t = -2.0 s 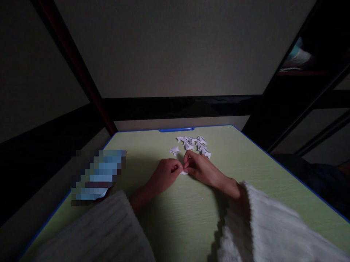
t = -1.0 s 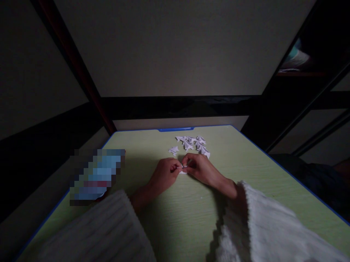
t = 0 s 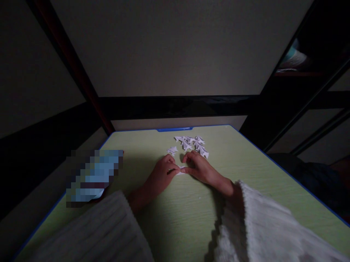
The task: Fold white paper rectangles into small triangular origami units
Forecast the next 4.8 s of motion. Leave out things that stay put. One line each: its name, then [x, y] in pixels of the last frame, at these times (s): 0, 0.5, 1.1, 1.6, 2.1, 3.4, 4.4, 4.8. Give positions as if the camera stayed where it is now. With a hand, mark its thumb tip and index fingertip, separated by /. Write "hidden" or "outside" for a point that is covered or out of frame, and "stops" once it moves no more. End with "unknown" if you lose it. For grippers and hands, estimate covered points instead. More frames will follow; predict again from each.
left hand: [178, 169]/[180, 174] [179, 188]/[182, 174] [178, 193]/[182, 176] [173, 192]/[180, 176] [170, 185]/[179, 176] [174, 173]/[178, 172] [177, 171]/[179, 172] [177, 170]/[180, 173]
right hand: [181, 169]/[184, 163] [181, 170]/[185, 165] [186, 182]/[185, 181] [195, 179]/[179, 177] [195, 178]/[182, 180] [183, 172]/[183, 168] [183, 170]/[181, 172] [183, 169]/[179, 172]

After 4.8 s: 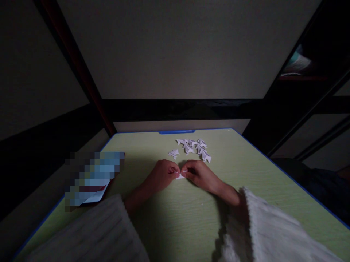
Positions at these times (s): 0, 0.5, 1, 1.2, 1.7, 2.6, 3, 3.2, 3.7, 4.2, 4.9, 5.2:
left hand: [178, 174]/[182, 177] [179, 173]/[180, 180] [178, 177]/[178, 181] [178, 179]/[178, 183] [173, 184]/[180, 182] [168, 182]/[178, 184] [166, 179]/[175, 183] [168, 181]/[177, 183] [173, 184]/[180, 179] [177, 188]/[178, 188] [176, 185]/[182, 183] [174, 182]/[183, 173]
right hand: [185, 173]/[181, 177] [185, 173]/[183, 180] [184, 177]/[180, 180] [184, 177]/[180, 181] [191, 185]/[185, 181] [187, 183]/[186, 182] [184, 185]/[187, 182] [186, 185]/[184, 180] [185, 187]/[182, 182] [181, 185]/[185, 185] [182, 179]/[183, 180] [185, 176]/[183, 179]

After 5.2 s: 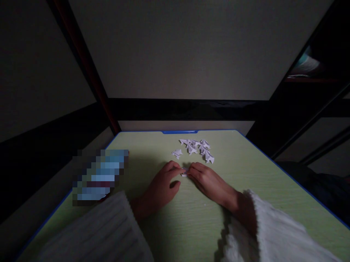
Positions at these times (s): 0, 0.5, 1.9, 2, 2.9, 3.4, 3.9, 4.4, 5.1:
white folded paper origami unit: [184, 173] [183, 172] [188, 165] [190, 163] [193, 159] stops
white folded paper origami unit: [209, 158] [209, 158] [209, 158] [209, 158] [209, 158] [208, 157] [186, 169] stops
left hand: [178, 181]/[187, 173] [182, 176]/[180, 174] [178, 170]/[175, 162] [177, 170]/[175, 163] [178, 172]/[179, 169] [181, 177]/[184, 178] [185, 170]/[179, 162] [183, 170]/[177, 163] [186, 173]/[180, 163]
right hand: [189, 176]/[186, 179] [186, 174]/[186, 177] [190, 167]/[193, 173] [194, 165]/[196, 168] [214, 155]/[211, 152] [209, 157]/[212, 157] [188, 173]/[189, 169] [184, 178]/[185, 169] [185, 173]/[192, 169]

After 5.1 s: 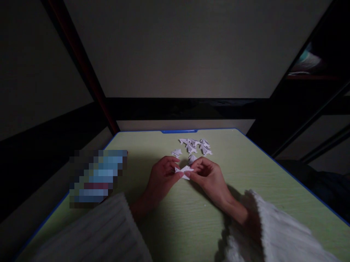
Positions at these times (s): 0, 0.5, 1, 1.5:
left hand: [185, 173]/[180, 163] [173, 163]/[169, 157] [176, 164]/[173, 159] [183, 179]/[187, 183]
right hand: [185, 173]/[192, 169] [189, 182]/[188, 185] [189, 178]/[186, 185] [186, 178]/[185, 175]

